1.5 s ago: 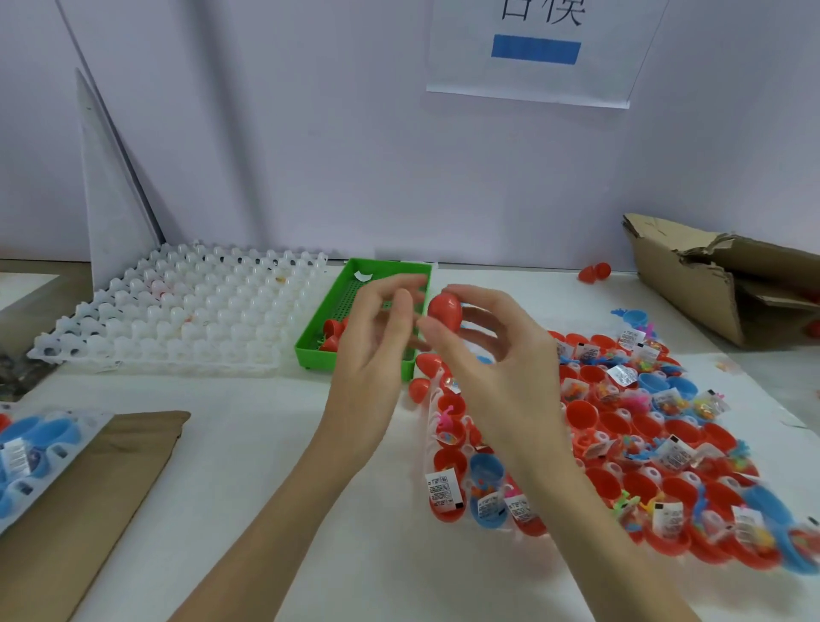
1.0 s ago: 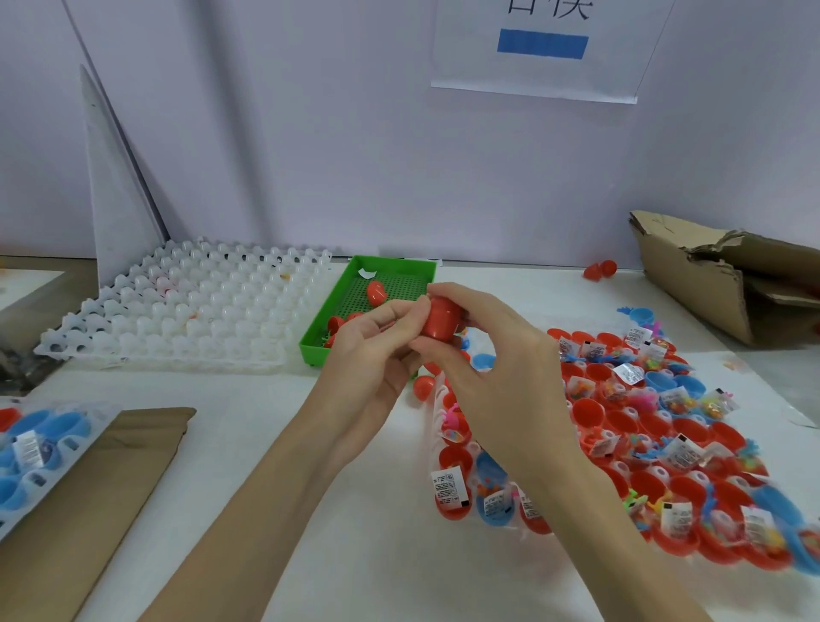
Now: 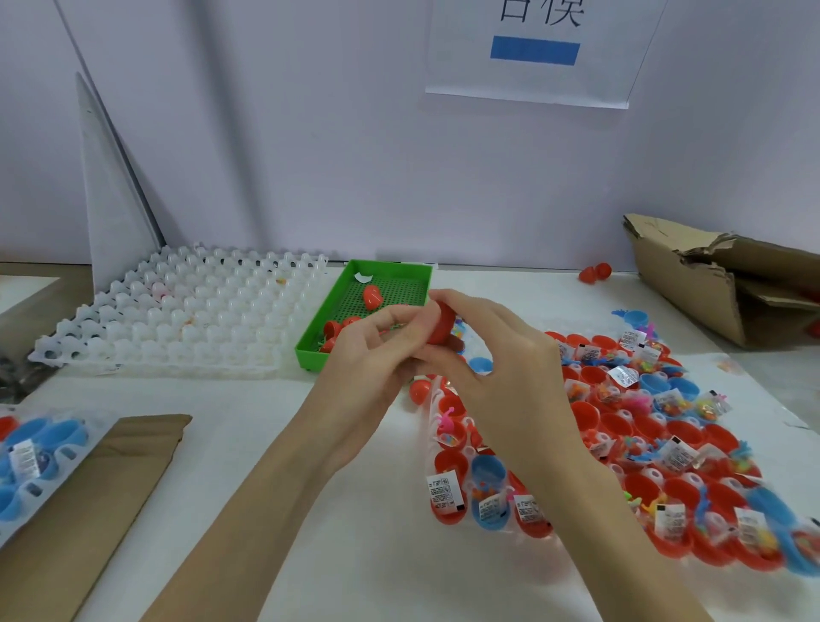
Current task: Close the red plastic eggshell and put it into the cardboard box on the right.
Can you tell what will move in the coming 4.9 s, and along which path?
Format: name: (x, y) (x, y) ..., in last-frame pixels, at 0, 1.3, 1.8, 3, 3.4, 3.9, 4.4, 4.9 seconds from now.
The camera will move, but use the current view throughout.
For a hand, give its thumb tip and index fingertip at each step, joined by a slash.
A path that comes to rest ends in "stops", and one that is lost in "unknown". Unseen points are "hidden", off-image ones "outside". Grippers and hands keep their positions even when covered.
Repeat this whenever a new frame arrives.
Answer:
red plastic eggshell: hidden hidden hidden (556, 347) (556, 347) (566, 327) (474, 344) (473, 360)
left hand: (429, 301)/(451, 325) (426, 295)/(471, 319) (425, 298)/(463, 315) (380, 284)/(423, 320) (380, 284)/(422, 320) (407, 295)/(434, 326) (484, 366)/(476, 343) (489, 372)/(461, 360)
right hand: (425, 344)/(441, 294) (425, 335)/(437, 291) (415, 335)/(433, 286) (614, 277)/(603, 275) (555, 324)/(551, 314) (566, 306)/(568, 306) (483, 316)/(490, 336) (542, 350)/(538, 348)

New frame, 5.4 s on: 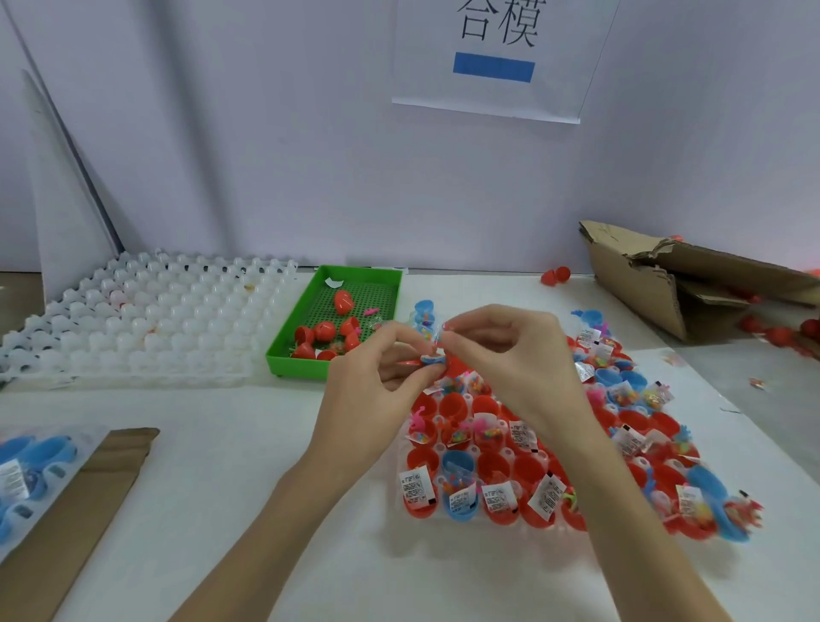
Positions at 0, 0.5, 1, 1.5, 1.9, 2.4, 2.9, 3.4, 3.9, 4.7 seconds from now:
red plastic eggshell: (433, 362) (436, 355) (423, 346) (408, 319) (440, 335) (440, 338) (431, 344) (439, 336) (433, 341) (436, 330)
left hand: (443, 368)/(431, 352) (447, 366)/(429, 343) (418, 350)/(408, 339) (395, 317)/(384, 314) (429, 354)/(422, 346) (435, 347)/(428, 336) (420, 347)/(426, 335) (425, 341)/(430, 328) (417, 343)/(421, 325) (428, 346)/(428, 311)
right hand: (445, 336)/(446, 329) (451, 345)/(439, 339) (480, 353)/(476, 363) (450, 330)/(432, 318) (457, 322)/(444, 311) (434, 348)/(431, 322) (440, 343)/(429, 319) (447, 338)/(443, 315) (441, 348)/(431, 318) (453, 335)/(447, 305)

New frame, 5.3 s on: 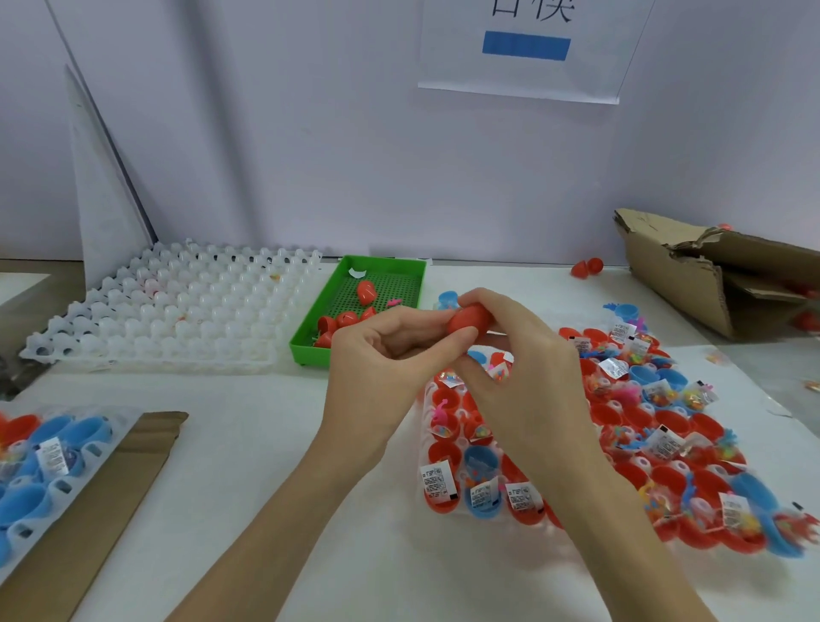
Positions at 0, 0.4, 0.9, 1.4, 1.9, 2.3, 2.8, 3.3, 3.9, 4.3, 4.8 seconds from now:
left hand: (465, 338)/(454, 311) (474, 341)/(461, 312) (443, 309)/(478, 319) (450, 319)/(487, 338) (456, 307)/(490, 321) (466, 325)/(493, 338) (444, 306)/(493, 323) (450, 308)/(491, 343) (461, 322)/(473, 328) (443, 305)/(492, 324) (449, 307)/(493, 333)
right hand: (449, 346)/(461, 298) (467, 346)/(465, 307) (447, 326)/(459, 288) (450, 341)/(463, 300) (449, 340)/(461, 300) (459, 349)/(460, 318) (440, 350)/(457, 291) (444, 351)/(462, 282) (447, 352)/(461, 306) (442, 344)/(464, 291) (455, 340)/(465, 292)

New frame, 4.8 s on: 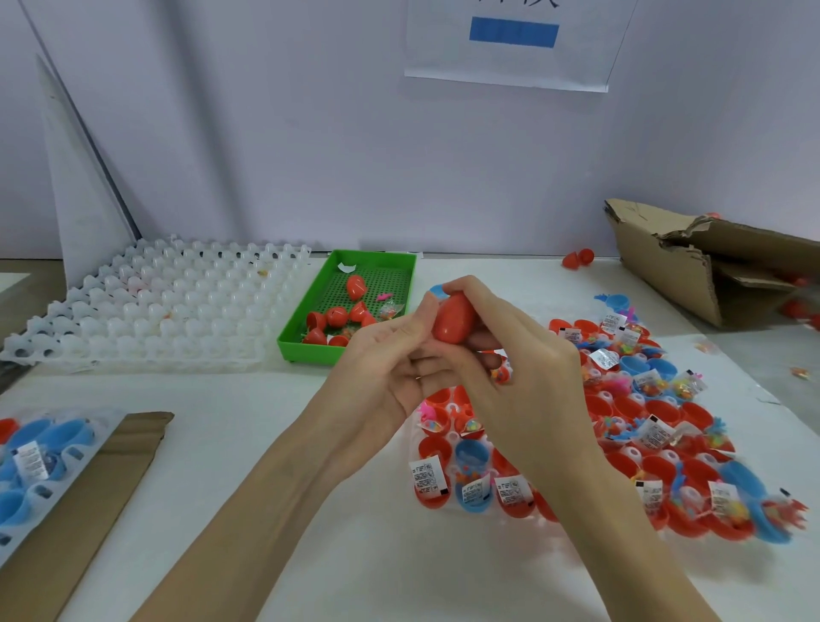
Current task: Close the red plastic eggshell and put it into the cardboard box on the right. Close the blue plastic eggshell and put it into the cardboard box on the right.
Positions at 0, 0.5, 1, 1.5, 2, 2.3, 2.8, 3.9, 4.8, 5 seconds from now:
red plastic eggshell: (454, 319) (459, 317) (466, 323) (323, 296) (374, 268) stops
left hand: (436, 300)/(482, 326) (442, 308)/(497, 333) (452, 313)/(502, 340) (279, 262)/(356, 316) (409, 304)/(412, 303) (459, 310)/(436, 308) (431, 286)/(428, 293) (431, 321)/(445, 322) (440, 327)/(456, 336) (440, 317)/(452, 326)
right hand: (443, 334)/(453, 284) (446, 330)/(455, 290) (453, 330)/(460, 311) (479, 312)/(497, 253) (536, 304)/(512, 289) (531, 307)/(506, 296) (534, 305)/(508, 297) (528, 309)/(502, 303) stops

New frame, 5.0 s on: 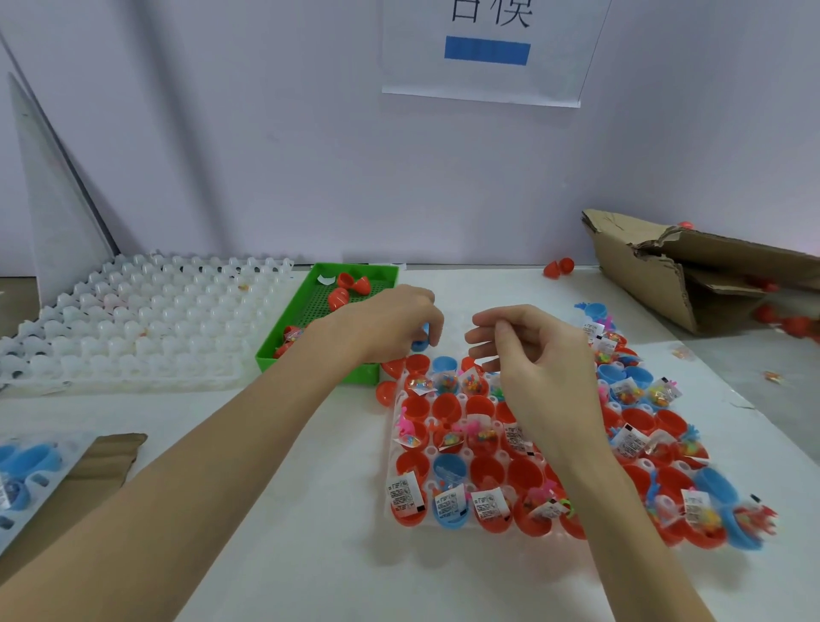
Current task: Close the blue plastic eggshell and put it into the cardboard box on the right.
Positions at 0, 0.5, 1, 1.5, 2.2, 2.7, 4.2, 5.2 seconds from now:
blue plastic eggshell: (420, 337) (448, 346) (440, 341) (428, 339) (421, 341) (415, 347) (387, 344) (409, 353)
left hand: (420, 329)/(432, 338) (431, 351)/(455, 349) (425, 356)/(409, 315) (400, 339)/(410, 323) (398, 331)/(403, 324) (404, 343)/(406, 340) (400, 359)/(393, 314) (406, 362)/(404, 331)
right hand: (502, 324)/(478, 320) (463, 328)/(444, 325) (457, 337)/(445, 321) (440, 333)/(432, 322) (439, 333)/(434, 322) (436, 341)/(427, 303) (419, 353)/(411, 320) (406, 362)/(411, 323)

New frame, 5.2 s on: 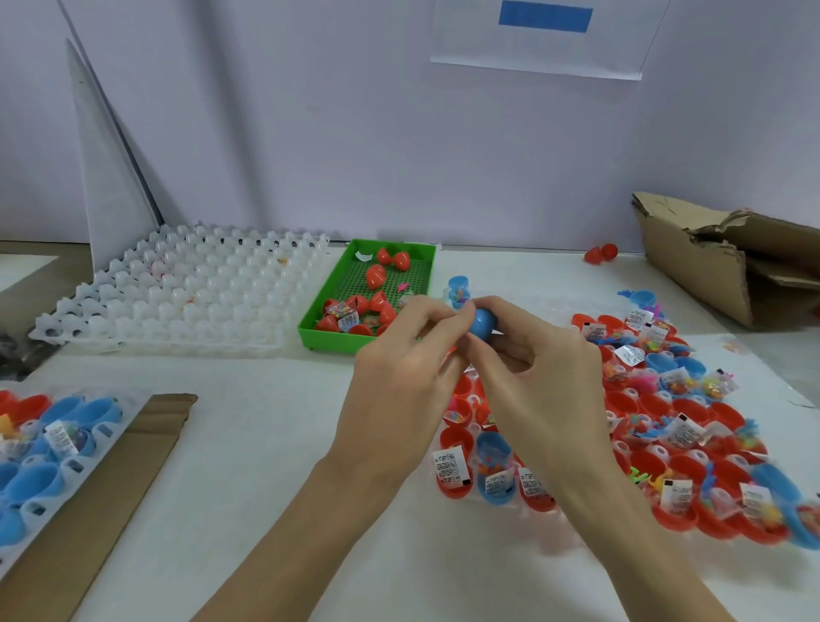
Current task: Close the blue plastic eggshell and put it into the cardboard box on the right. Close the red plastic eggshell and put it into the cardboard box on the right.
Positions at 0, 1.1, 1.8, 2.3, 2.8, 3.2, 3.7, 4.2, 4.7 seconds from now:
blue plastic eggshell: (478, 323) (496, 315) (749, 184) outside stops
red plastic eggshell: hidden hidden (590, 329) (590, 328) (562, 290) (464, 316) (457, 322) (453, 320) (450, 318)
left hand: (454, 338)/(455, 306) (470, 333)/(463, 297) (414, 315)/(416, 314) (413, 315)/(419, 325) (446, 323)/(445, 309) (454, 324)/(450, 313) (452, 332)/(450, 325) (439, 323)/(437, 324) (435, 314)/(433, 302)
right hand: (458, 337)/(464, 298) (473, 322)/(464, 287) (669, 197)/(648, 215) (585, 315)/(580, 313) (572, 271)/(571, 276) (490, 302)/(486, 314) (469, 306)/(458, 295) (462, 313)/(458, 298) (458, 311)/(458, 295)

